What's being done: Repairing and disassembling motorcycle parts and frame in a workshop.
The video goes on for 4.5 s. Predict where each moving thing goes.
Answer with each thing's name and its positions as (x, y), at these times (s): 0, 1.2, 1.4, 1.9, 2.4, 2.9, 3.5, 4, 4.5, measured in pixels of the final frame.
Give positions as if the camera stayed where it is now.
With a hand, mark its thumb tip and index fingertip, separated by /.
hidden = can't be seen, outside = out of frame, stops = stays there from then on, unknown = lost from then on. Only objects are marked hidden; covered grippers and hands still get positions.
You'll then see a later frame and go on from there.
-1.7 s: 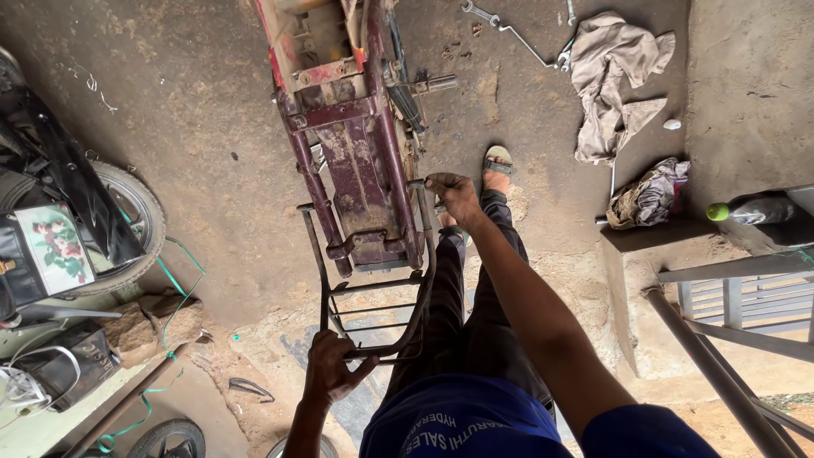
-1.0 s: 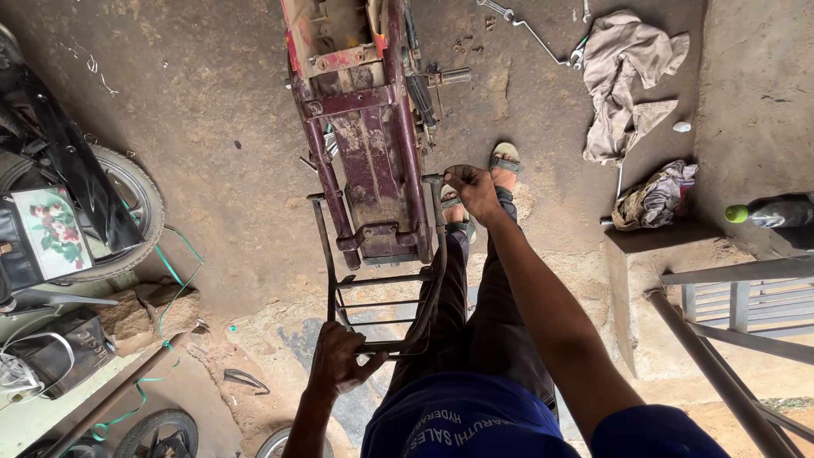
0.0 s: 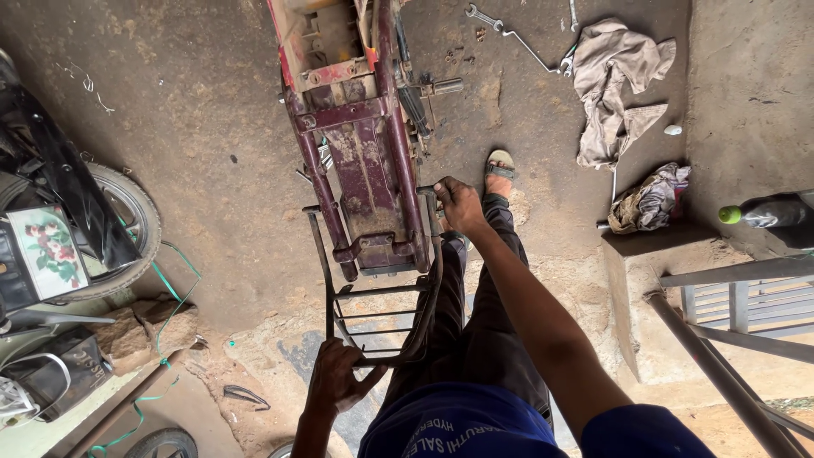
black metal motorcycle luggage rack: (378, 312) (383, 308) (388, 308) (393, 305) (395, 298) (394, 290) (394, 283) (379, 294) (381, 305)
left hand: (383, 367)/(359, 372) (383, 368)/(357, 370) (386, 368)/(358, 372) (386, 366)/(358, 371) (391, 362)/(364, 365) (394, 352)/(375, 344) (392, 355)/(378, 339) (384, 364)/(372, 340) (348, 433)/(345, 413)
right hand: (435, 186)/(438, 189) (436, 177)/(439, 185) (440, 176)/(444, 179) (443, 172)/(446, 171) (439, 168)/(445, 187) (447, 185)/(447, 199) (499, 256)/(504, 266) (502, 330)/(499, 314) (468, 391)/(469, 381)

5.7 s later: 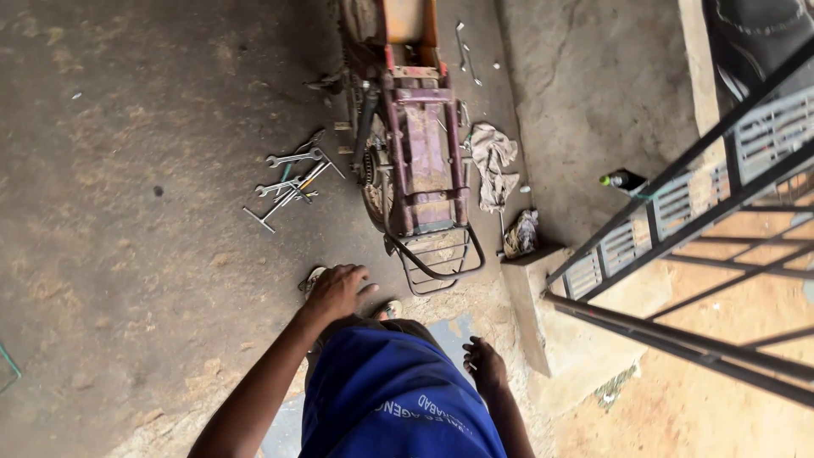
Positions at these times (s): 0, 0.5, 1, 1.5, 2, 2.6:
left hand: (376, 286)/(363, 276) (490, 302)/(481, 288) (571, 278)/(563, 268) (575, 230)/(569, 227) (566, 156)/(554, 159) (522, 155)/(497, 148)
right hand: (480, 339)/(470, 339) (519, 298)/(509, 293) (570, 267)/(555, 265) (595, 223)/(582, 226) (593, 154)/(586, 158) (498, 160)/(492, 162)

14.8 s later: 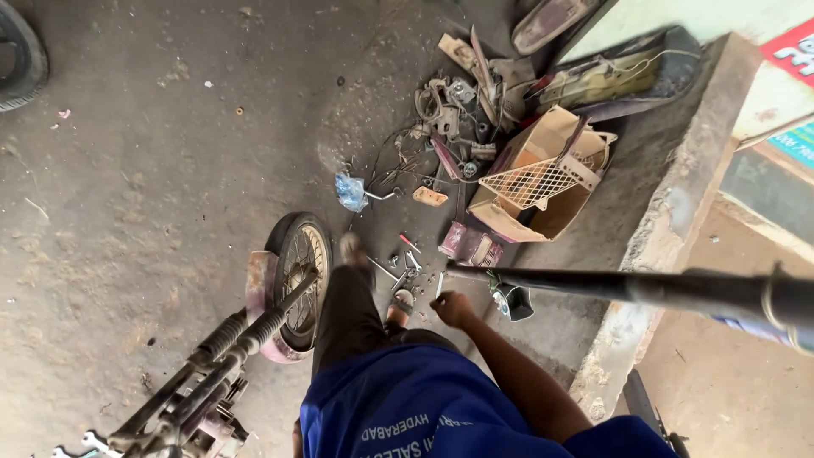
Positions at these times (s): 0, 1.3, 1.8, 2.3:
right hand: (431, 303)/(436, 304) (326, 14)/(335, 20) (329, 79)/(338, 82) outside

